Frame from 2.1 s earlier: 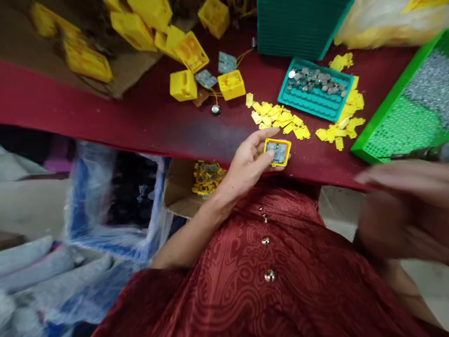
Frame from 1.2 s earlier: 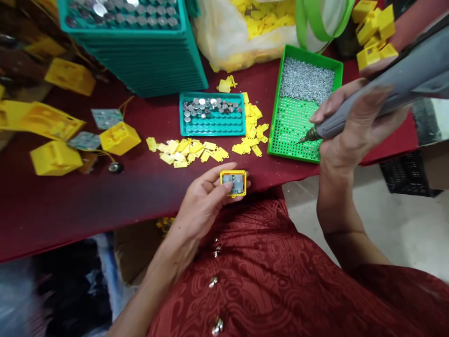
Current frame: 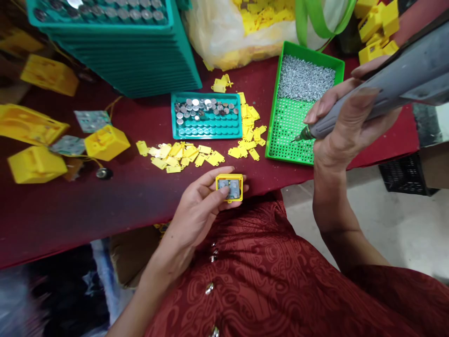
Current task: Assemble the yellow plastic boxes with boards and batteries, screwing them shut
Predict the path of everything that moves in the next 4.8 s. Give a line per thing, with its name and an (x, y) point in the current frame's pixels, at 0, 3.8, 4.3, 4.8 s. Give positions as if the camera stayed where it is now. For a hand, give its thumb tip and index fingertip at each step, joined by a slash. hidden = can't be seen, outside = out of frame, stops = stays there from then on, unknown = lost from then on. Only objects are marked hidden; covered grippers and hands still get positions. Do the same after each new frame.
yellow plastic box with fitted board: (229, 187) (185, 195) (143, 215) (157, 202)
left hand: (240, 183)/(233, 169) (188, 195)/(192, 172) (113, 206)/(156, 179) (132, 189)/(164, 178)

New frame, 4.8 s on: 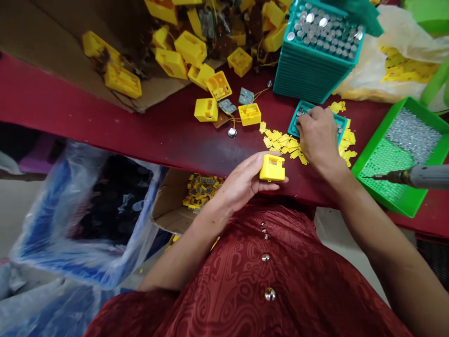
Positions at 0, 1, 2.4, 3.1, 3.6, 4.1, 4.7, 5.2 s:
yellow plastic box with fitted board: (272, 168) (279, 161) (281, 159) (276, 164) (275, 165) (280, 164) (284, 164) (285, 163)
silver button battery: hidden hidden hidden hidden hidden (315, 145) (285, 161) (288, 162)
left hand: (274, 153)/(280, 155) (289, 165)/(281, 150) (290, 166)/(287, 148) (285, 159)/(278, 150) (282, 160)/(276, 152) (281, 162)/(280, 151) (293, 166)/(285, 152) (289, 166)/(286, 150)
right hand: (302, 122)/(295, 126) (292, 153)/(292, 154) (288, 161)/(291, 157) (331, 141)/(329, 141) (310, 142)/(306, 147) (313, 145)/(313, 149) (289, 162)/(286, 163) (292, 162)/(290, 166)

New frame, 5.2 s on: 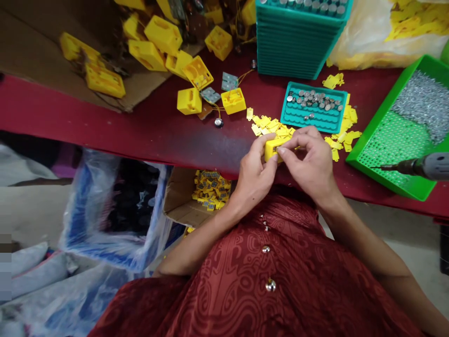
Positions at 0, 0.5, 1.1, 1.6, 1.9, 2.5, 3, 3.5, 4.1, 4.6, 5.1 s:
yellow plastic box with fitted board: (275, 150) (285, 161) (283, 159) (267, 149) (265, 151) (269, 151) (273, 150) (275, 151) (277, 154) (282, 162) (290, 158)
small yellow battery cover: hidden hidden hidden hidden (298, 140) (289, 144) (290, 139) (279, 148) (278, 150) (282, 159) (290, 154)
silver button battery: hidden hidden (278, 154) (261, 145) (259, 147) (264, 147) hidden hidden hidden hidden hidden
silver button battery: (277, 149) (280, 151) (284, 153) (267, 145) (265, 147) (270, 147) hidden hidden hidden hidden hidden
left hand: (279, 153)/(276, 136) (290, 161)/(286, 149) (290, 157)/(287, 146) (274, 150)/(268, 137) (271, 150)/(265, 138) (278, 150)/(271, 138) (278, 152)/(273, 136) (279, 158)/(278, 136) (283, 152)/(278, 143) (295, 173)/(283, 152) (306, 167)/(292, 147)
right hand: (281, 149)/(280, 153) (279, 161)/(297, 150) (295, 151)/(294, 156) (297, 145)/(297, 146) (297, 143)/(294, 151) (289, 147)/(292, 148) (293, 139)/(290, 139) (281, 148)/(284, 149) (281, 152)/(287, 154) (283, 163)/(284, 157) unknown

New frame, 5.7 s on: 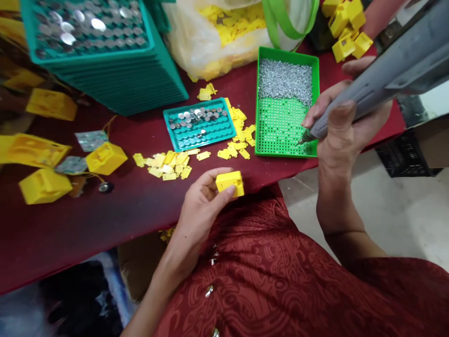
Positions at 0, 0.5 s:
grey electric screwdriver: (386, 77) (393, 94)
right hand: (347, 83)/(337, 69) (327, 96)/(337, 93)

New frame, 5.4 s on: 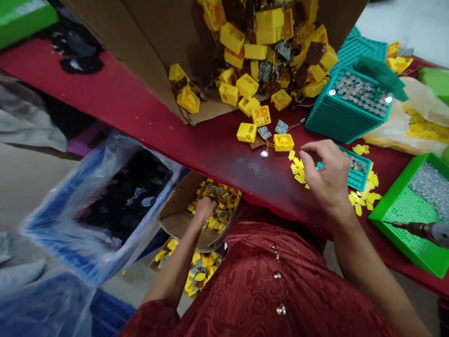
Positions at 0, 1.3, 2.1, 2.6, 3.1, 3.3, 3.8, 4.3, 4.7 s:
yellow plastic box shell: (283, 142) (289, 149) (298, 174) (300, 196) (276, 195) (279, 202) (289, 202) (306, 207) (311, 207)
circuit board with wired speaker: (281, 127) hidden (315, 188) (329, 198) (301, 191) (303, 193) (304, 194) (310, 188) (307, 188)
left hand: (224, 199)/(218, 194) (282, 148)/(291, 138) (306, 181)/(295, 166) (311, 207)/(301, 184) (288, 177)/(283, 193) (293, 180)/(291, 197) (302, 187)/(299, 206) (334, 203)/(313, 204) (324, 189)/(314, 206)
right hand: (304, 152)/(299, 154) (301, 127)/(294, 129) (332, 173)/(324, 170) (346, 189)/(340, 188) (321, 175)/(314, 178) (321, 174)/(313, 179) (327, 187)/(321, 176) (330, 206)/(320, 201) (328, 205)/(325, 203)

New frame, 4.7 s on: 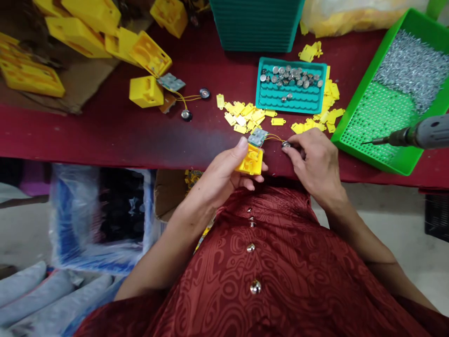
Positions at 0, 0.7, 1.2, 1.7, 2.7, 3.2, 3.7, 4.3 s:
yellow plastic box shell: (250, 159) (263, 158) (264, 160) (269, 159) (265, 160) (258, 148) (255, 144) (252, 162)
circuit board with wired speaker: (257, 137) (263, 129) (266, 133) (278, 133) (274, 135) (269, 123) (268, 119) (271, 137)
left hand: (252, 131)/(264, 155) (258, 135)/(278, 143) (264, 146)/(273, 143) (275, 153)/(278, 142) (284, 161)/(273, 144) (280, 153)/(263, 133) (277, 149)/(259, 130) (275, 178)/(259, 151)
right hand: (288, 147)/(285, 146) (291, 145)/(286, 145) (273, 165)/(269, 166) (278, 166)/(276, 172) (314, 151)/(303, 144) (305, 151)/(298, 147) (303, 146)/(296, 142) (281, 114)/(270, 142)

